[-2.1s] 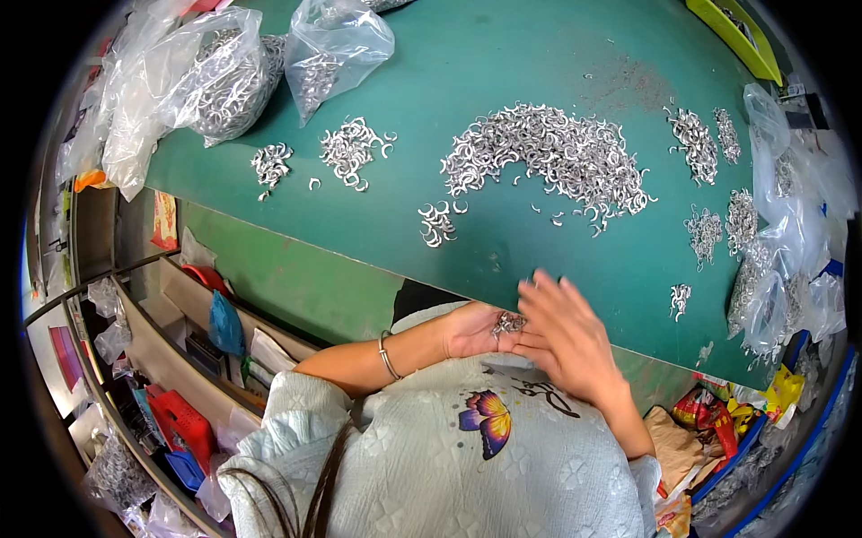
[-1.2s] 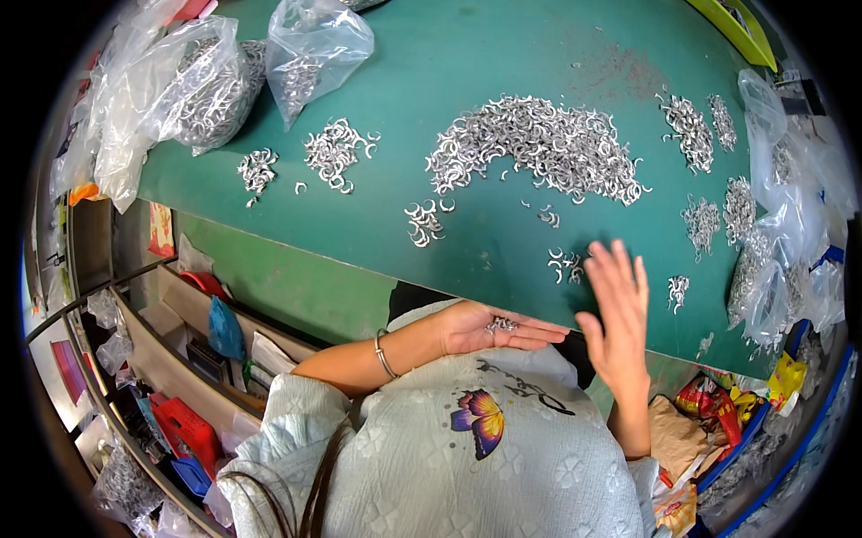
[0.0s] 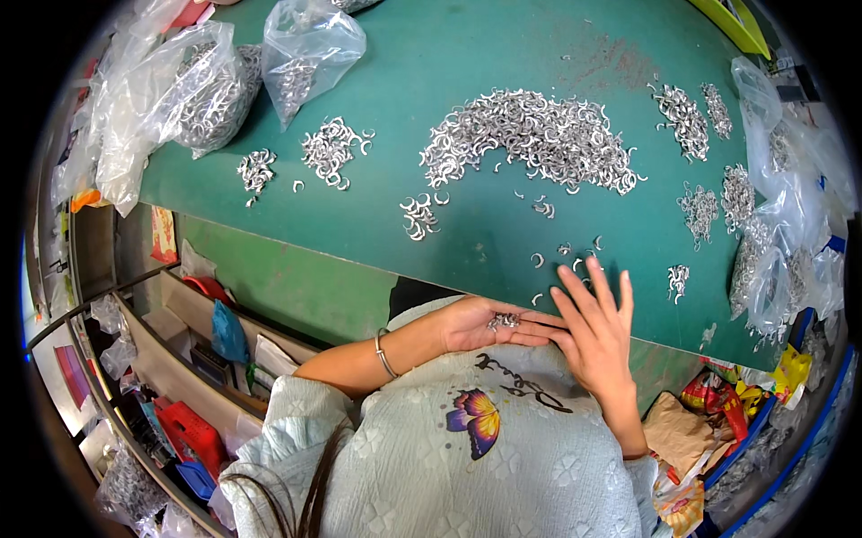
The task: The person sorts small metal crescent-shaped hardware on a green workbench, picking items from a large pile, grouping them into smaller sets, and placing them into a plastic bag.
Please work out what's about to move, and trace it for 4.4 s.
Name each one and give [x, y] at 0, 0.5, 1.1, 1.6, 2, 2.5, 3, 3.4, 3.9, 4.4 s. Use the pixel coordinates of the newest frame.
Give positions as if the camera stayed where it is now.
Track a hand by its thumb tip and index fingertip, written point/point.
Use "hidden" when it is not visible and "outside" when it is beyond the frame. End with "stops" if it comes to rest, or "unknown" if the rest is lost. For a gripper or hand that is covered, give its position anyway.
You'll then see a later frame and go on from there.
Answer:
left hand: [530, 298]/[553, 302] [525, 299]/[548, 305] [530, 299]/[556, 312] [536, 302]/[557, 315] [539, 321]/[564, 313] [541, 307]/[563, 314] [540, 313]/[564, 320] [538, 325]/[560, 323] [539, 316]/[561, 322] [538, 314]/[561, 324]
right hand: [551, 334]/[556, 289] [540, 346]/[540, 307] [625, 322]/[647, 291] [550, 355]/[562, 316] [576, 300]/[587, 263] [557, 340]/[568, 302] [554, 356]/[563, 322] [569, 264]/[571, 242] [568, 291]/[573, 283] [584, 290]/[588, 273]

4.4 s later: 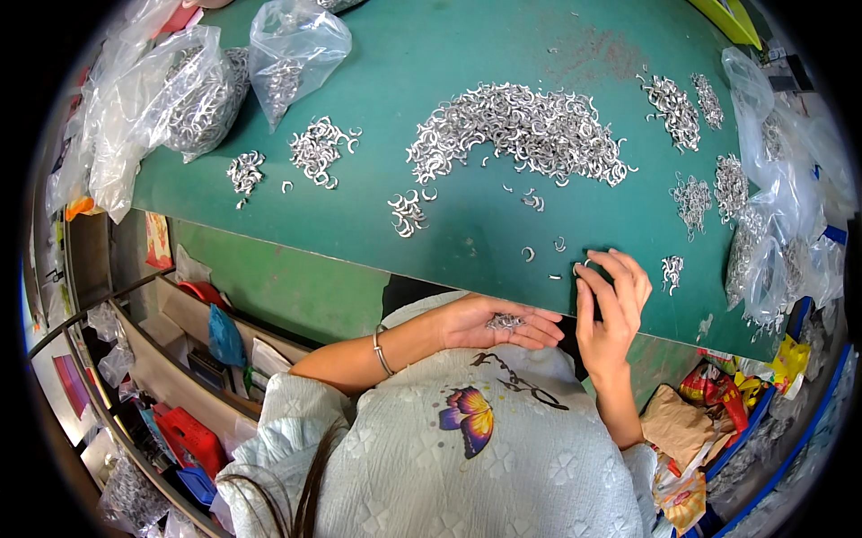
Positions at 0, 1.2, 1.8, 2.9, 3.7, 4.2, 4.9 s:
left hand: [531, 308]/[555, 318] [532, 305]/[554, 318] [531, 306]/[552, 314] [530, 306]/[549, 316] [532, 299]/[553, 314] [532, 299]/[553, 314] [518, 297]/[534, 300]
right hand: [576, 283]/[580, 265] [558, 284]/[567, 279] [604, 260]/[603, 249] [696, 205]/[693, 191] [558, 282]/[566, 262] [630, 270]/[640, 271] [514, 334]/[512, 323]

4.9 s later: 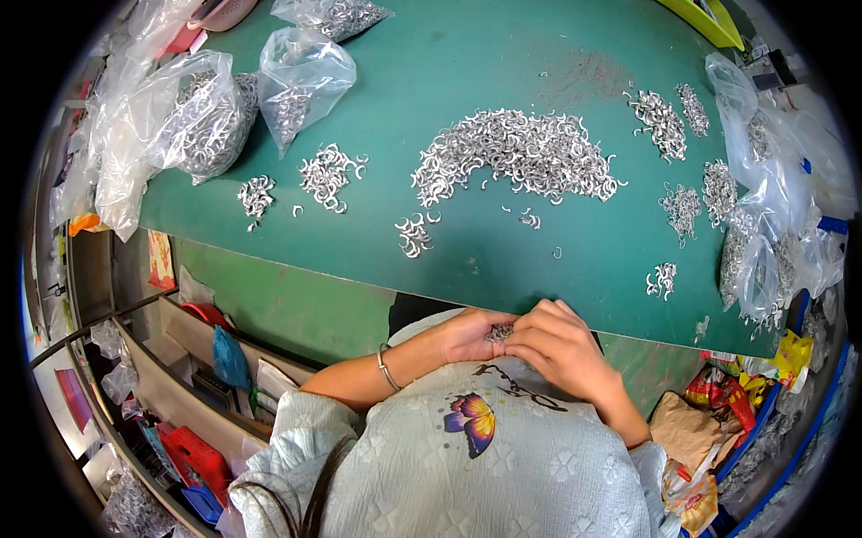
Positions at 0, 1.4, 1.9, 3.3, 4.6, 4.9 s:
right hand: [517, 346]/[515, 336] [555, 261]/[557, 252] [576, 285]/[584, 274] [622, 242]/[626, 233] [532, 279]/[534, 269] [565, 266]/[566, 259]

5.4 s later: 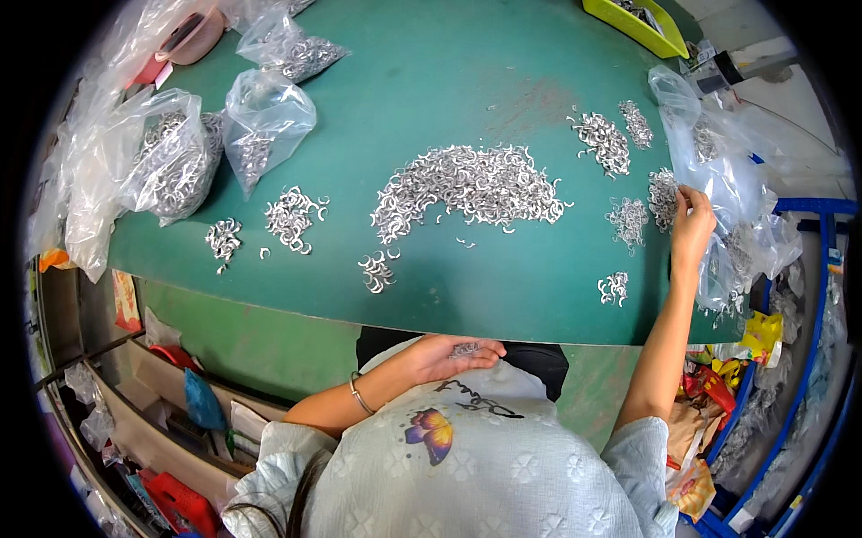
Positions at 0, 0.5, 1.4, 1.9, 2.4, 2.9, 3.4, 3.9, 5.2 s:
handful of small metal crescents: [466, 350] [465, 349] [474, 364] [474, 365] [470, 356] [462, 348] stops
left hand: [483, 333]/[498, 340] [486, 336]/[505, 338] [498, 348]/[517, 355] [500, 350]/[517, 355] [488, 342]/[509, 345] [483, 331]/[499, 335] [467, 320]/[486, 333] [476, 335]/[491, 337] [472, 329]/[485, 333]
right hand: [680, 190]/[682, 185] [764, 364]/[769, 339] [553, 343]/[548, 327] [556, 345]/[550, 328] [682, 349]/[670, 328] [516, 210]/[519, 178] [500, 311]/[494, 262] [510, 324]/[510, 272] [506, 264]/[510, 259]

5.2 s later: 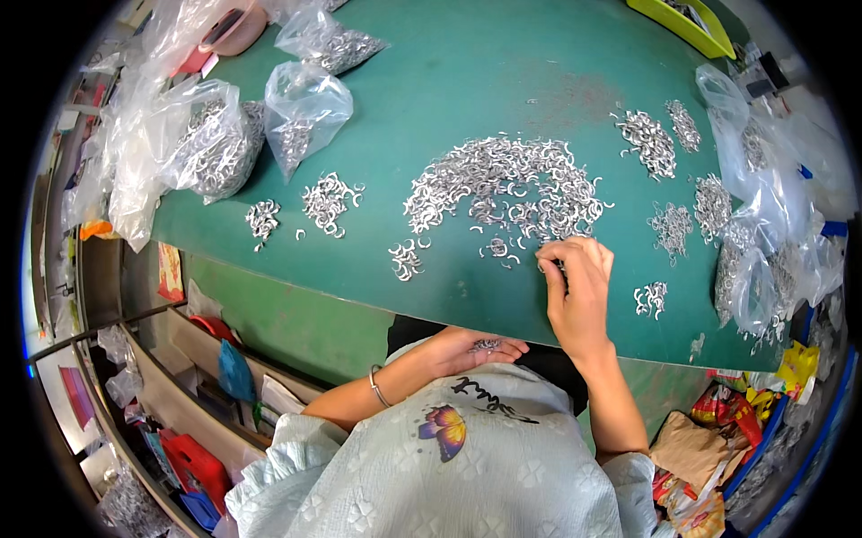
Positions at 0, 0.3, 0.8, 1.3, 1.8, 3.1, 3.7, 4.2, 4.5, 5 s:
right hand: [542, 264]/[547, 259] [584, 273]/[591, 268] [737, 333]/[739, 331] [747, 345]/[750, 341] [521, 328]/[545, 275] [515, 329]/[512, 278] [537, 331]/[542, 285] [536, 308]/[534, 295] [518, 291]/[518, 281] [503, 278]/[510, 271]

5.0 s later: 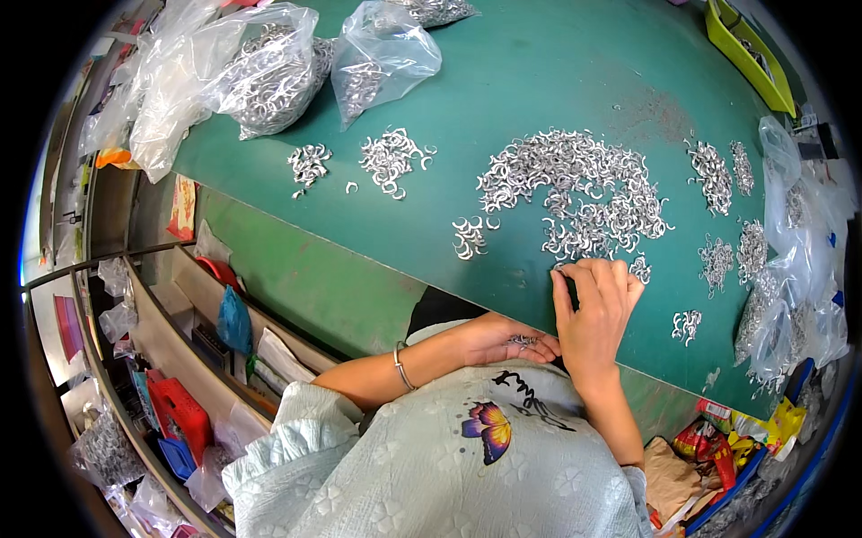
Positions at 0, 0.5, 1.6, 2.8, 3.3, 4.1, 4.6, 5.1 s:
handful of small metal crescents: [521, 340] [522, 339] [520, 337] [520, 337] [522, 335] [518, 340] [519, 361] [526, 330]
left hand: [541, 332]/[556, 332] [543, 329]/[556, 331] [544, 327]/[556, 329] [543, 326]/[555, 327] [547, 326]/[558, 327] [541, 332]/[555, 331] [542, 342]/[578, 355] [534, 284]/[579, 288]
right hand: [557, 276]/[567, 271] [559, 274]/[571, 268] [564, 267]/[571, 261] [572, 237]/[575, 234] [543, 231]/[543, 222] [570, 246]/[565, 228] [602, 310]/[598, 295] [611, 310]/[606, 299]

